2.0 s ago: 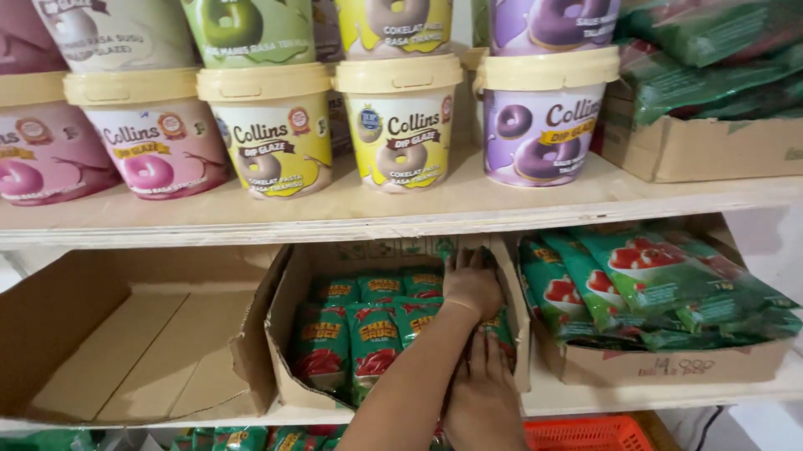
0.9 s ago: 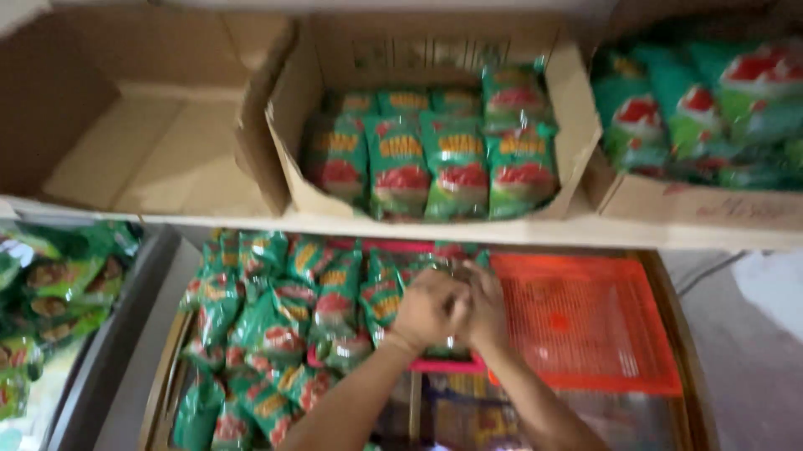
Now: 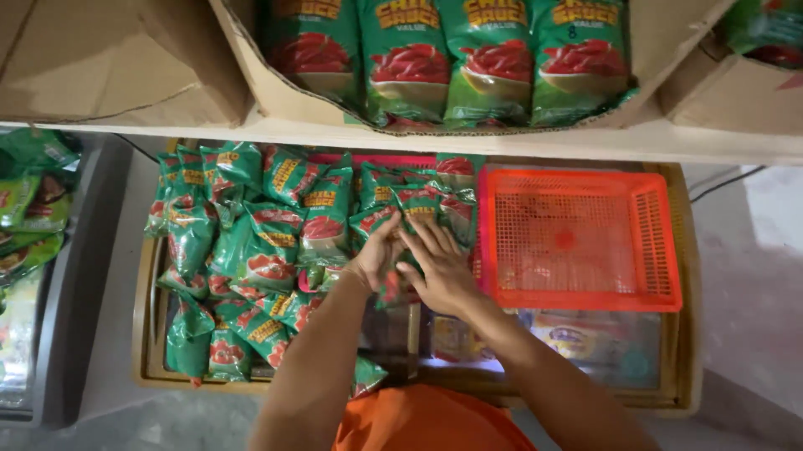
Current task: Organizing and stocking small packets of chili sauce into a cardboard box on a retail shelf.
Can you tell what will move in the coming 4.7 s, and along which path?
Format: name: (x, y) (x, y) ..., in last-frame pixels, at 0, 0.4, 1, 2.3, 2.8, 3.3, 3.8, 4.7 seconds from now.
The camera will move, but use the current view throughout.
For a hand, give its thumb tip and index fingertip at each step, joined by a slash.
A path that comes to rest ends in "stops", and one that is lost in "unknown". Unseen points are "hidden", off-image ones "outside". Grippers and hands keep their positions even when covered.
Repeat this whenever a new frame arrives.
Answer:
green chili sauce packet: (397, 269) (413, 265) (481, 234) (434, 252) (438, 251) (434, 253) (434, 253) (445, 238)
left hand: (398, 216)/(423, 229) (404, 227)/(422, 260) (474, 225)/(447, 183) (412, 217)/(411, 202) (414, 243)/(422, 237) (431, 235)/(413, 215) (429, 248)/(409, 197) (435, 262)/(427, 272)
right hand: (399, 269)/(397, 238) (432, 210)/(439, 209) (514, 207)/(460, 203) (450, 250)/(433, 246) (451, 247)/(435, 245) (446, 245)/(433, 247) (447, 245)/(433, 247) (459, 235)/(440, 230)

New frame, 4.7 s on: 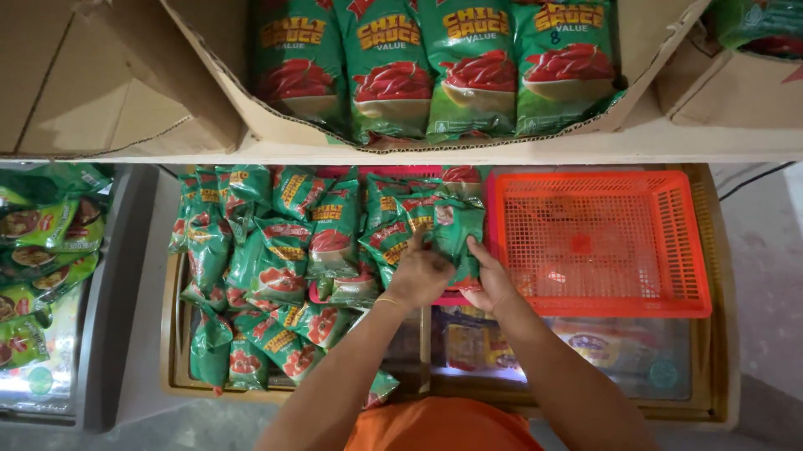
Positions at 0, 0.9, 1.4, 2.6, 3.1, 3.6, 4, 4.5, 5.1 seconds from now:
green chili sauce packet: (458, 242) (436, 232) (448, 248) (462, 252) (472, 222) outside outside outside outside
left hand: (448, 266)/(440, 277) (416, 199)/(429, 194) (405, 207)/(405, 219) (460, 274)/(461, 260) (473, 269)/(488, 221) outside outside outside outside
right hand: (471, 238)/(453, 233) (469, 220)/(501, 181) (469, 256)/(456, 255) (486, 220)/(473, 213) (508, 165)/(483, 146) outside outside outside outside

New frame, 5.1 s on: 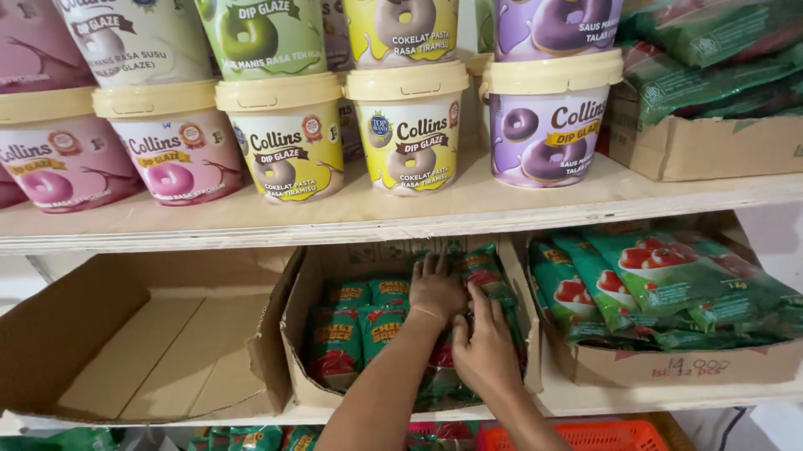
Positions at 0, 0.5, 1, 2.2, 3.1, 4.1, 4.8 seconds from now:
green chili sauce packet: (438, 263) (419, 281) stops
left hand: (468, 287)/(457, 259) (476, 343)/(476, 329) outside outside outside outside outside
right hand: (460, 318)/(474, 279) (459, 406)/(451, 394) outside outside outside outside outside

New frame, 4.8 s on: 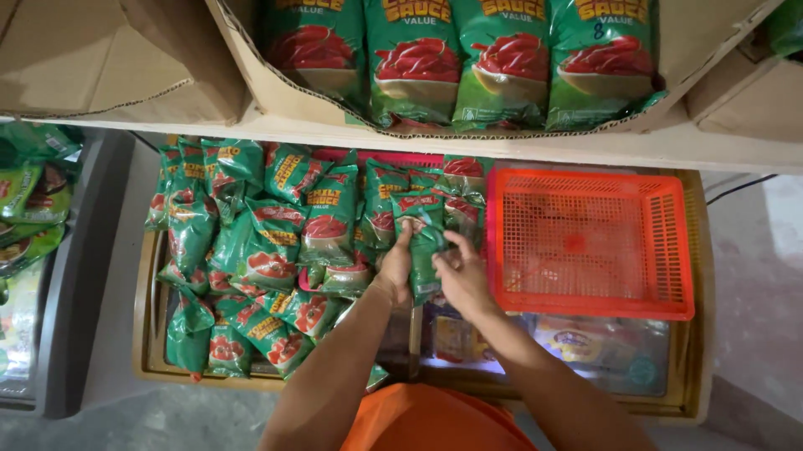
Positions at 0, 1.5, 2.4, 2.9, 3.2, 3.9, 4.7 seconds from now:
green chili sauce packet: (424, 257) (422, 259) (409, 113) outside outside outside outside
left hand: (406, 221)/(433, 236) (414, 229)/(423, 232) (353, 67)/(373, 26) outside outside outside outside
right hand: (434, 259)/(442, 234) (431, 276)/(436, 243) (440, 196)/(433, 170) outside (422, 38)/outside (409, 57)/outside (475, 55)/(481, 37)

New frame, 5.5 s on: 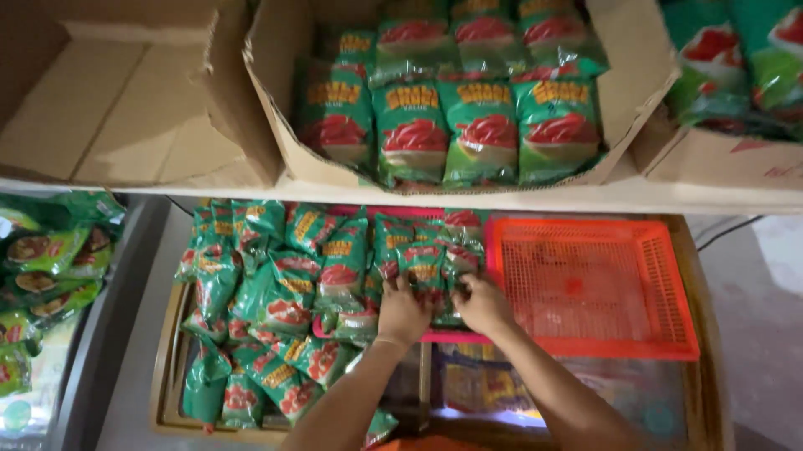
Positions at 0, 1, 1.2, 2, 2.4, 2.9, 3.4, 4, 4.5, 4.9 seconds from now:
green chili sauce packet: (424, 276) (443, 326) (451, 320) (455, 307) (457, 306) (455, 308) (449, 277) (382, 32) outside outside
left hand: (428, 292)/(407, 269) (459, 269)/(445, 238) (458, 275)/(430, 250) (459, 308)/(455, 293) (463, 328)/(464, 318) (461, 332)/(455, 301) (449, 304)/(459, 269) (393, 31)/outside outside outside
right hand: (453, 294)/(462, 280) (470, 272)/(414, 284) (471, 273)/(433, 283) (459, 270)/(459, 270) (478, 252)/(462, 251) (466, 261)/(455, 264) (472, 233)/(454, 233) (437, 106)/(423, 67) (357, 39)/(369, 4) (336, 53)/(353, 3)

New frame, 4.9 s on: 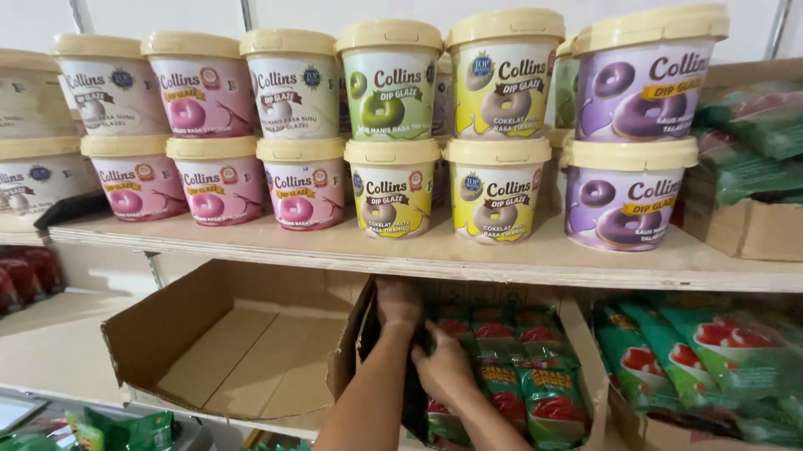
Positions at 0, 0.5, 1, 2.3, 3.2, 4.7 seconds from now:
green chili sauce packet: (399, 307) (411, 320) (413, 326) hidden hidden hidden
left hand: (412, 291)/(404, 278) (439, 308)/(421, 304) (490, 330)/(475, 308) outside outside outside
right hand: (417, 348)/(429, 322) (441, 400)/(442, 375) outside outside outside outside

